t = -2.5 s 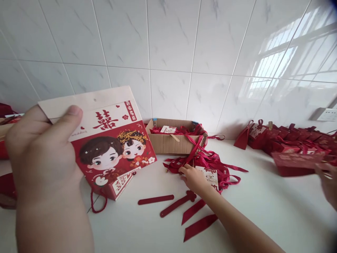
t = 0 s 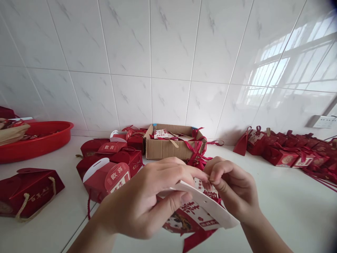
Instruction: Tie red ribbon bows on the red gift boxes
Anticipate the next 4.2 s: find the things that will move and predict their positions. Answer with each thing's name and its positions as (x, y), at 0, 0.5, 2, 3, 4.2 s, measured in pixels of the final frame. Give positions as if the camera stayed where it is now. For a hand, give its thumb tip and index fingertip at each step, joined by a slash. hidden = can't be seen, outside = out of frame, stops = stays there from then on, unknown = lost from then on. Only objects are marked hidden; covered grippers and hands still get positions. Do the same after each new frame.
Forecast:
cartoon couple gift box: (195, 209) (192, 214) (190, 181) (184, 199) (194, 203)
left hand: (187, 195)/(201, 199) (187, 197)/(201, 205) (193, 169)/(197, 170) (192, 175)/(186, 177) (192, 184)/(190, 189)
right hand: (213, 177)/(213, 185) (212, 186)/(211, 196) (203, 165)/(204, 159) (195, 171)/(199, 181) (231, 151)/(254, 146)

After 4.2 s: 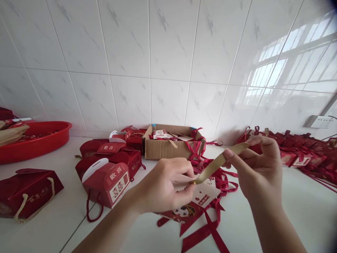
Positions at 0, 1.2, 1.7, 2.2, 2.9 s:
cartoon couple gift box: (192, 202) (201, 191) (193, 197) (185, 180) (189, 179)
gold ribbon handle: (219, 162) (218, 179) (220, 180) (217, 200) (218, 203)
left hand: (190, 183)/(188, 188) (188, 184)/(190, 196) (189, 182)/(194, 176) (189, 180)/(203, 166) (189, 177)/(196, 183)
right hand: (228, 151)/(250, 146) (207, 178)/(200, 176) (210, 180)/(203, 180) (206, 186)/(203, 191) (210, 184)/(205, 192)

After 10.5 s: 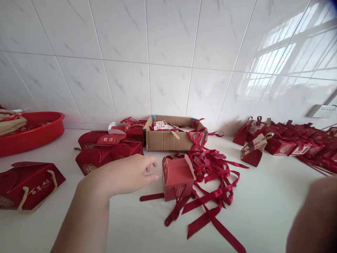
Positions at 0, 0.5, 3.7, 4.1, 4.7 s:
red gift box with cord handle: (178, 178) (178, 178) (178, 178) (178, 178) (153, 161)
white and red printed card: (206, 144) (204, 113) (170, 120) stops
long red satin ribbon: (221, 228) (221, 228) (187, 198) (198, 182) (237, 167)
left hand: (158, 175)/(154, 171) (158, 174)/(154, 170) (173, 205)/(167, 213) unknown

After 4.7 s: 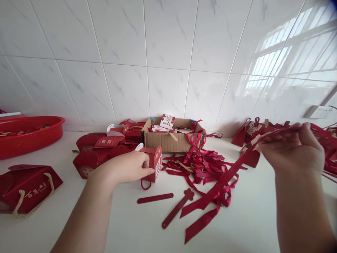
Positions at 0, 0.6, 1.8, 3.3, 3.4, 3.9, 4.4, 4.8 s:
red gift box with cord handle: (150, 163) (157, 170) (170, 183) stops
long red satin ribbon: (234, 169) (222, 189) (200, 167) (191, 174) (191, 174) (188, 171) (185, 168) (187, 163)
left hand: (153, 171)/(141, 175) (165, 167)/(153, 169) (186, 154)/(182, 165) (167, 172)/(169, 177) (169, 172)/(170, 177) (179, 165)/(178, 172) (176, 162)/(174, 170) (185, 152)/(184, 160)
right hand: (301, 123)/(301, 127) (207, 155)/(225, 163) (215, 167)/(206, 162) (189, 169)/(198, 179) (188, 168)/(197, 178) (185, 168)/(194, 177) (184, 165)/(187, 171) (188, 159)/(180, 162)

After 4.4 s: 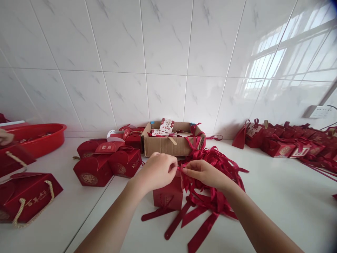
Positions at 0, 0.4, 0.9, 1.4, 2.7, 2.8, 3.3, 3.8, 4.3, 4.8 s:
red gift box with cord handle: (169, 190) (169, 190) (168, 187) (173, 187) (182, 194) (182, 194) (182, 193) (183, 192) (183, 192) (185, 194)
long red satin ribbon: (184, 173) (185, 167) (228, 166) (249, 211) (206, 195) (206, 195) (179, 172) (168, 161) (154, 156) (156, 162)
left hand: (176, 167)/(173, 174) (183, 157)/(183, 165) (158, 174)/(147, 181) (161, 173)/(153, 173) (169, 179)/(161, 179) (170, 179)/(160, 179) (172, 168)/(172, 173) (162, 152)/(161, 157) (125, 124)/(127, 127) (124, 131)/(119, 136)
right hand: (183, 170)/(187, 176) (186, 164)/(179, 166) (268, 153)/(263, 155) (264, 143)/(260, 151) (185, 176)/(187, 183) (184, 177)/(185, 182) (185, 175)/(190, 181) (189, 162)/(191, 168) (203, 187)/(205, 176) (222, 186)/(222, 186)

